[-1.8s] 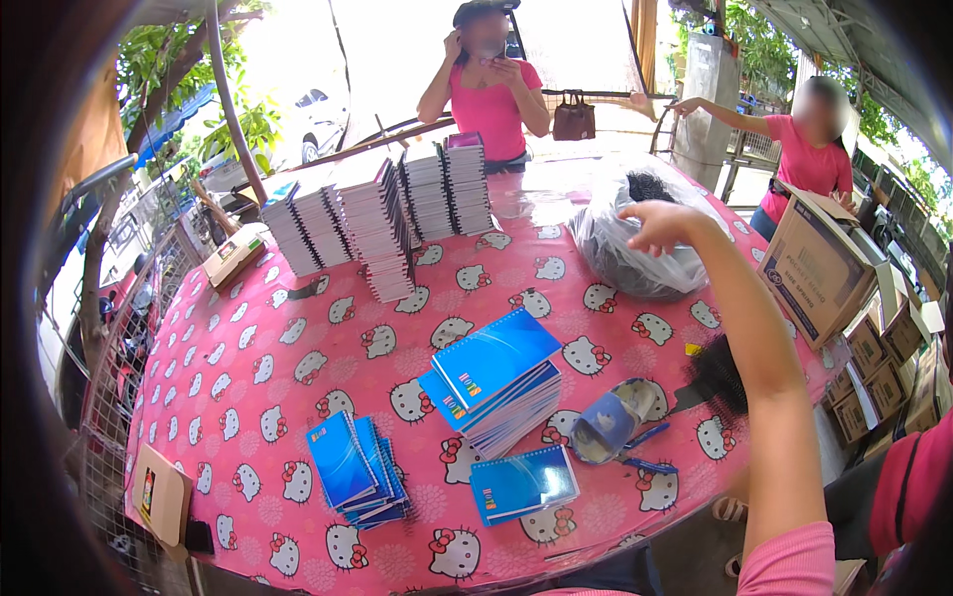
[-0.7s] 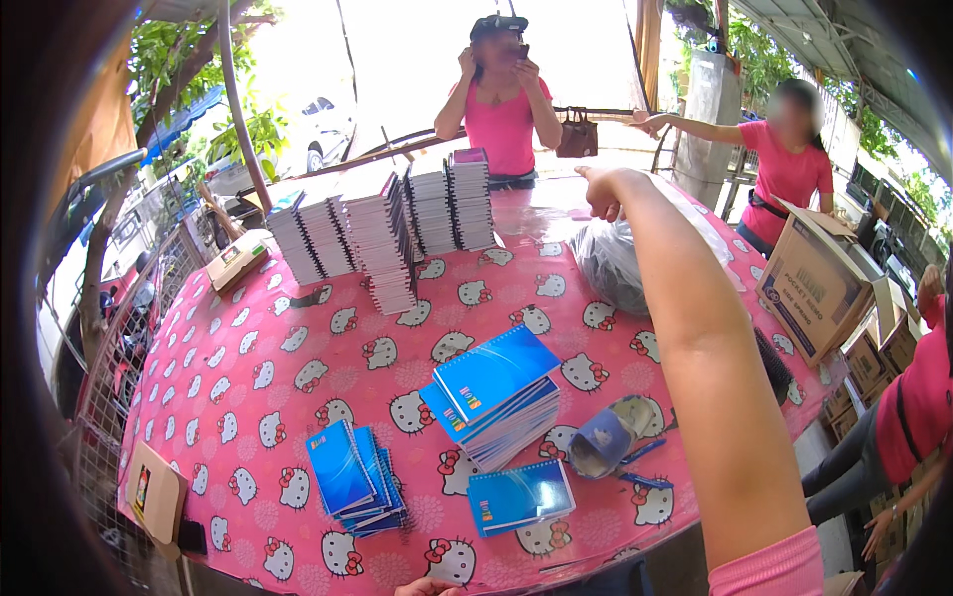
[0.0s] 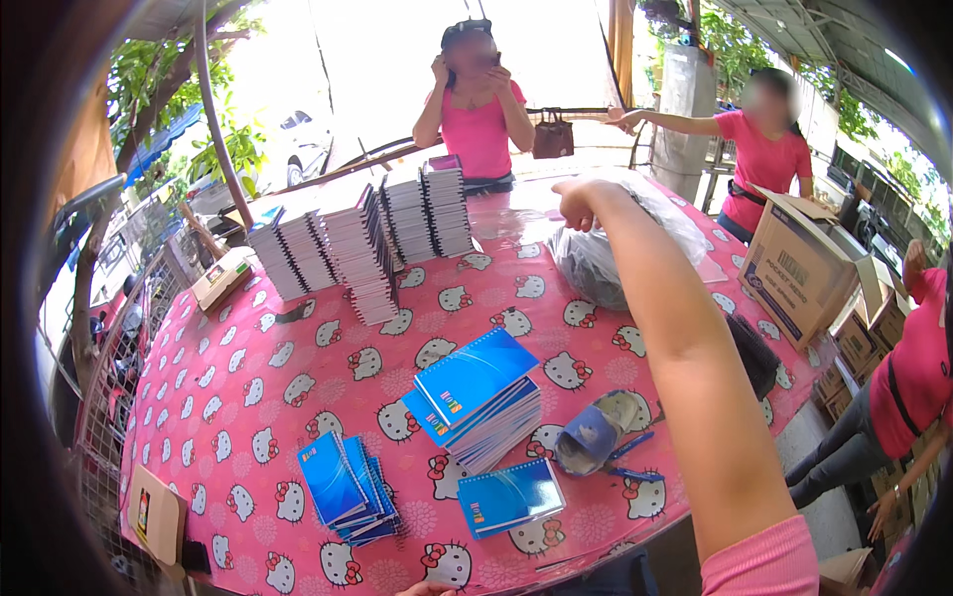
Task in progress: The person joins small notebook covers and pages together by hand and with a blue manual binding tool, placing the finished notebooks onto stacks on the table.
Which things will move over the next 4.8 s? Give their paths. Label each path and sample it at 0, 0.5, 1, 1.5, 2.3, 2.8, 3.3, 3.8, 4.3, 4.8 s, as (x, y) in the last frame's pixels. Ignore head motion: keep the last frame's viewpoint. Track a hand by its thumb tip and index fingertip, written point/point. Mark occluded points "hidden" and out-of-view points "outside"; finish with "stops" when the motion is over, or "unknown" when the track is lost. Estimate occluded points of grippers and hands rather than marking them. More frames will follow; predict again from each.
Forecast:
small blue notebook: (509, 496) (509, 496) (502, 499) (500, 505) (494, 509) stops
black spiral coil: hidden hidden hidden hidden hidden hidden (671, 396) (566, 488) (551, 501) (541, 500)
left hand: (451, 591)/(455, 586) (453, 586)/(455, 580) (472, 544)/(448, 513) (479, 545)/(454, 514) (513, 517)/(510, 499) (515, 513)/(511, 500) (520, 510)/(517, 500) (524, 514)/(514, 503) (523, 514)/(516, 504) (515, 514)/(523, 502)
right hand: (572, 226)/(554, 188) (550, 465)/(569, 452) (526, 493)/(535, 473) (524, 500)/(540, 475) (515, 521)/(520, 497) (679, 401)/(691, 392) (681, 400)/(670, 384) (556, 486)/(554, 468) (544, 512)/(543, 494) (533, 507)/(542, 490)

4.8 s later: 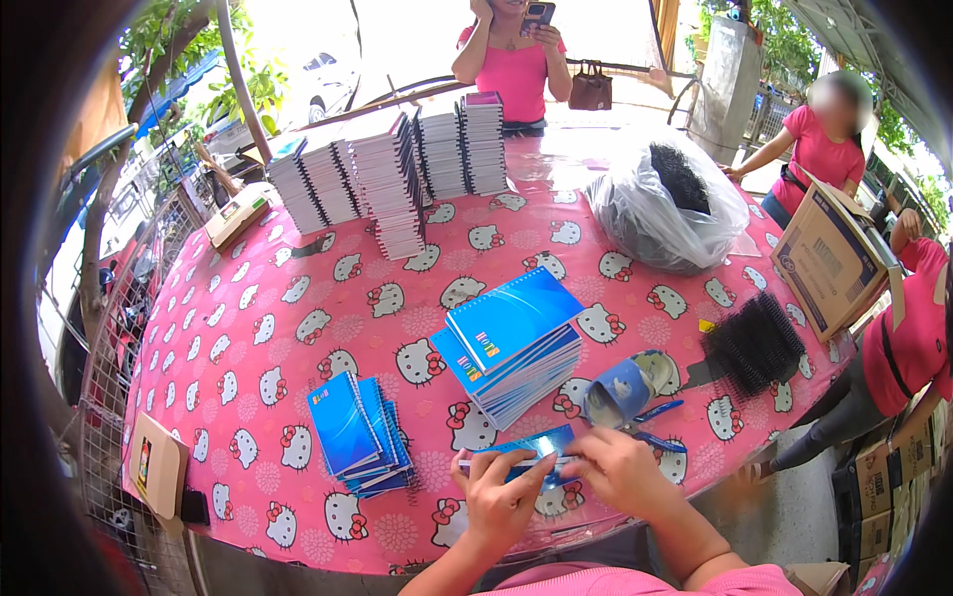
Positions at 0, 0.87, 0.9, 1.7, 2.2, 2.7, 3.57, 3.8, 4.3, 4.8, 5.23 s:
black spiral coil: (572, 460) (570, 462) (570, 461) (573, 466) (543, 465) (522, 454) (512, 458) (508, 463) (507, 461) (441, 456) (381, 447)
left hand: (541, 473)/(552, 461) (543, 474)/(539, 457) (543, 474)/(538, 457) (544, 475)/(535, 452) (538, 475)/(527, 439) (513, 464)/(492, 432) (501, 471)/(493, 449) (500, 474)/(492, 455) (500, 476)/(488, 460) (504, 480)/(499, 464) (497, 484)/(477, 466)
right hand: (563, 467)/(574, 449) (561, 466)/(571, 454) (561, 465)/(571, 453) (583, 464)/(592, 446) (552, 490)/(563, 459) (538, 493)/(552, 463) (516, 493)/(528, 458) (506, 486)/(517, 460) (517, 473)/(520, 454) (511, 476)/(511, 467) (503, 487)/(499, 472)

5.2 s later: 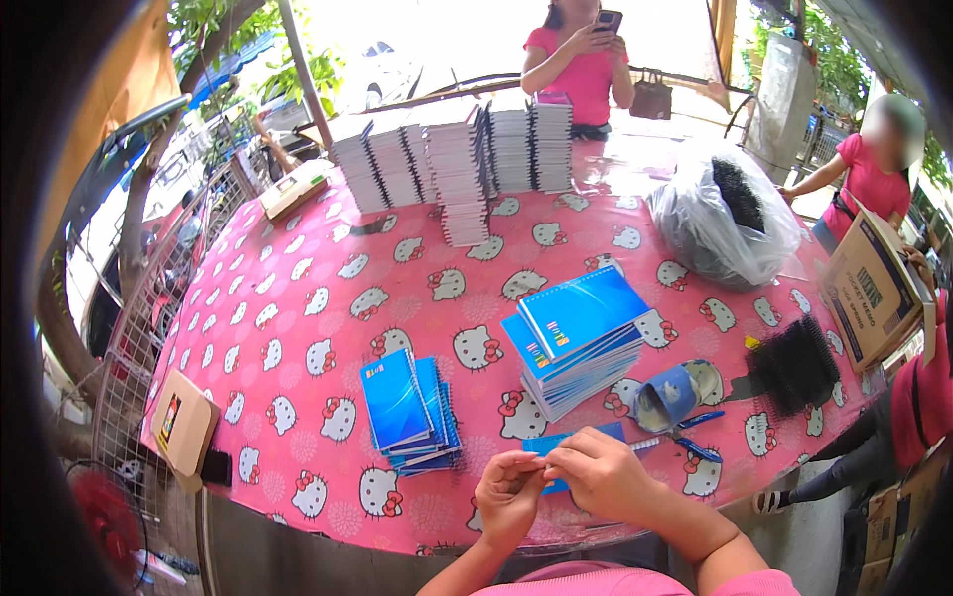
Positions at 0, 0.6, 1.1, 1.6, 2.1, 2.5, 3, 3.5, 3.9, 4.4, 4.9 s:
small blue notebook: (573, 462) (403, 401) stops
small blue notebook: (563, 441) (563, 441) (562, 461) (604, 450) (584, 451) stops
black spiral coil: (438, 424) (362, 399) (372, 406) stops
black spiral coil: hidden hidden hidden hidden hidden hidden hidden (757, 361) (728, 383) (637, 446) (631, 449)
left hand: (543, 473)/(528, 453) (379, 452)/(357, 439) (378, 436)/(364, 431) (548, 470)/(502, 428) (576, 459)/(568, 426) (586, 457)/(590, 442) (583, 454)/(589, 440) (598, 461)/(600, 446) (600, 460)/(600, 450) (598, 460)/(597, 448) (594, 460)/(609, 446)
right hand: (552, 475)/(552, 459) (425, 405)/(445, 327) (582, 445)/(591, 417) (624, 450)/(645, 430) (593, 466)/(607, 448) (702, 412)/(722, 395) (763, 383)/(771, 374) (757, 374)/(759, 362) (732, 382)/(729, 373) (637, 448)/(636, 433) (629, 459)/(629, 439)

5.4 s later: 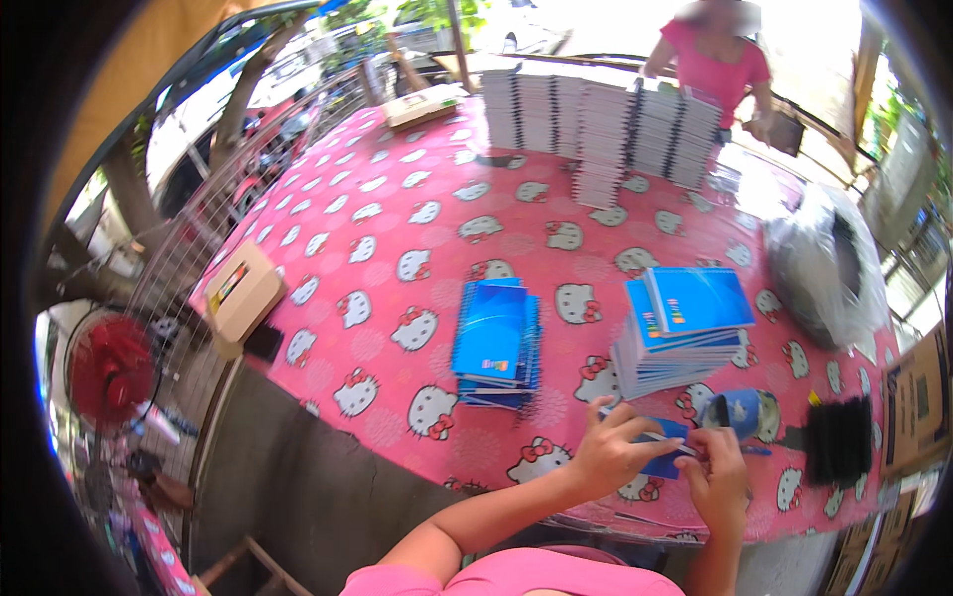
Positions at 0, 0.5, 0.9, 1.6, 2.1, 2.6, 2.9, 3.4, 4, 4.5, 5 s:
small blue notebook: (646, 435) (640, 437) (649, 445) (638, 447) (632, 446) (643, 448) (661, 448) (647, 445) (646, 446) (608, 439) (491, 320)
blue slide sandal: (739, 414) (739, 414) (735, 409) (739, 447) (697, 440) (679, 415) (777, 363) (754, 373) stops
black spiral coil: (697, 453) (687, 455) (718, 475) (709, 490) (684, 470) (678, 468) (673, 449) (658, 440) (648, 443) (605, 434) (523, 322)
left hand: (648, 446)/(676, 442) (655, 450)/(661, 439) (663, 457)/(662, 443) (654, 462)/(653, 446) (631, 437)/(628, 415) (614, 436)/(621, 416) (624, 432)/(631, 414) (629, 437)/(637, 419) (622, 446)/(633, 431) (563, 436)/(564, 418) (476, 343)/(478, 324)
right hand: (689, 452)/(698, 445) (686, 449)/(687, 450) (745, 433)/(759, 399) (725, 458)/(732, 429) (694, 449)/(706, 424) (688, 432)/(704, 405) (777, 389)/(793, 387) (647, 470)/(669, 433) (639, 444)/(648, 429) (608, 436)/(619, 394) (520, 367)/(568, 355)

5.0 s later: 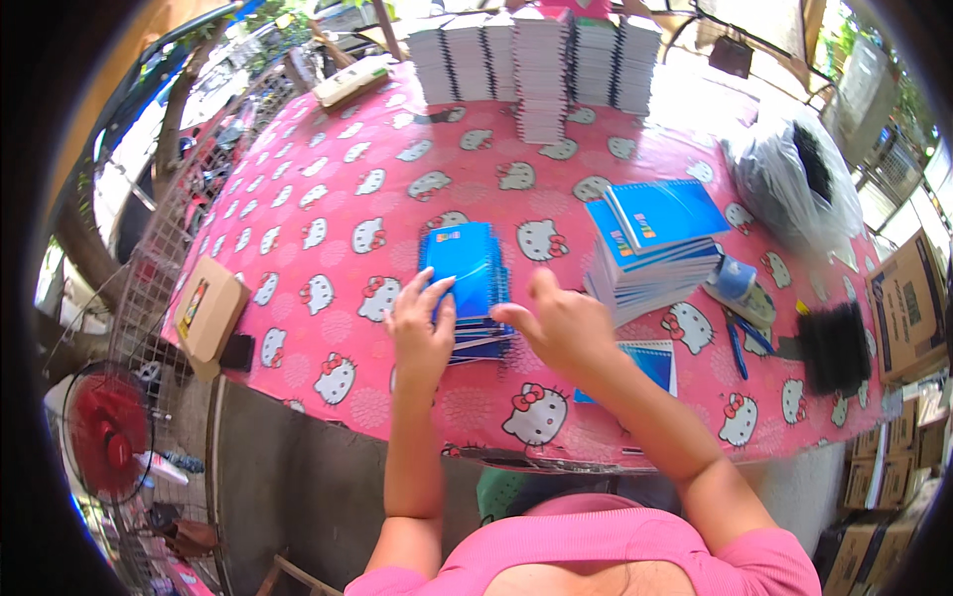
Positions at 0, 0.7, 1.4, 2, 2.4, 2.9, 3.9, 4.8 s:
blue slide sandal: (737, 288) (737, 288) (737, 288) (737, 288) (737, 288) (737, 288) (736, 274) (682, 335)
black spiral coil: (491, 268) (429, 275) stops
black spiral coil: hidden hidden (809, 344) (700, 378) (692, 377) (684, 376) (709, 384) (680, 389)
left hand: (447, 299)/(446, 279) (602, 387)/(613, 333) (648, 362)/(653, 349) (655, 375)/(653, 357) (656, 373)/(653, 353) (650, 372)/(651, 352) (652, 376)/(652, 351) (636, 368)/(634, 327)
right hand: (497, 314)/(544, 294) (647, 379)/(664, 367) (804, 345)/(810, 342) (691, 376)/(695, 359) (688, 378)/(684, 363) (665, 372)/(680, 358) (749, 305)/(762, 289) (699, 349)/(703, 326)

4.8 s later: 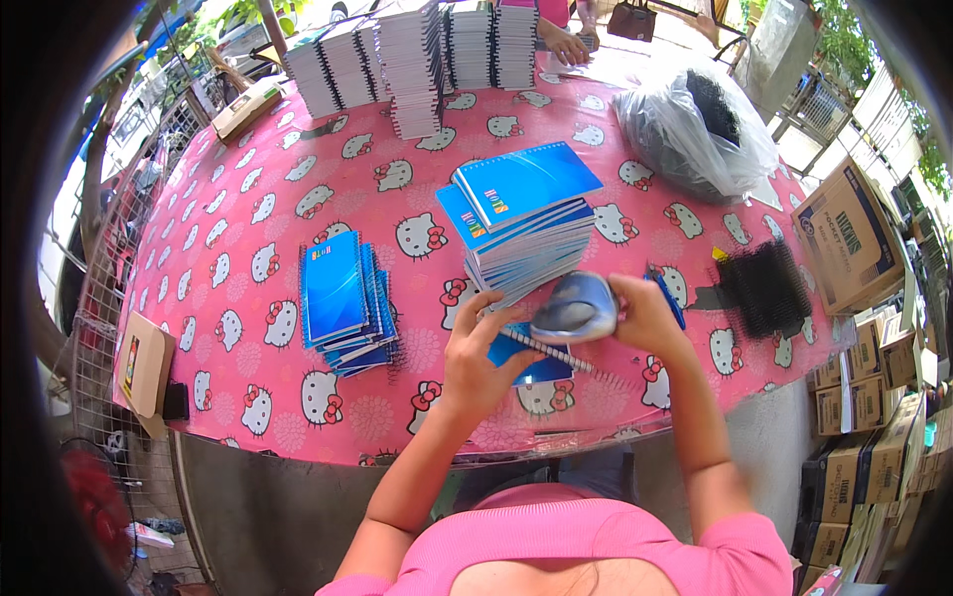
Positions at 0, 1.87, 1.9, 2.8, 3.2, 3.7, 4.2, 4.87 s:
small blue notebook: (536, 353) (516, 367) (515, 367) (332, 291) stops
small blue notebook: (539, 372) (539, 372) (539, 372) (575, 344) (529, 363) (505, 351) stops
blue slide sandal: (576, 310) (639, 227) stops
blue-handled cutting pliers: (666, 295) (575, 435) (571, 434) (646, 341) stops
black spiral coil: (584, 367) (552, 368) (551, 368) (303, 297) stops
black spiral coil: hidden hidden hidden hidden hidden (729, 295) (599, 355) (566, 363)
left hand: (529, 354)/(515, 312) (532, 404)/(533, 398) (532, 403)/(532, 398) (354, 358)/(302, 347) (519, 365)/(507, 322) (536, 362)/(531, 345) (543, 370)/(533, 351) (537, 371)/(532, 354)
right hand: (599, 322)/(599, 296) (589, 428)/(572, 431) (592, 425)/(570, 435) (588, 352)/(615, 332) (536, 375)/(560, 361) (727, 299)/(732, 294) (588, 368)/(586, 344) (557, 370)/(565, 354)

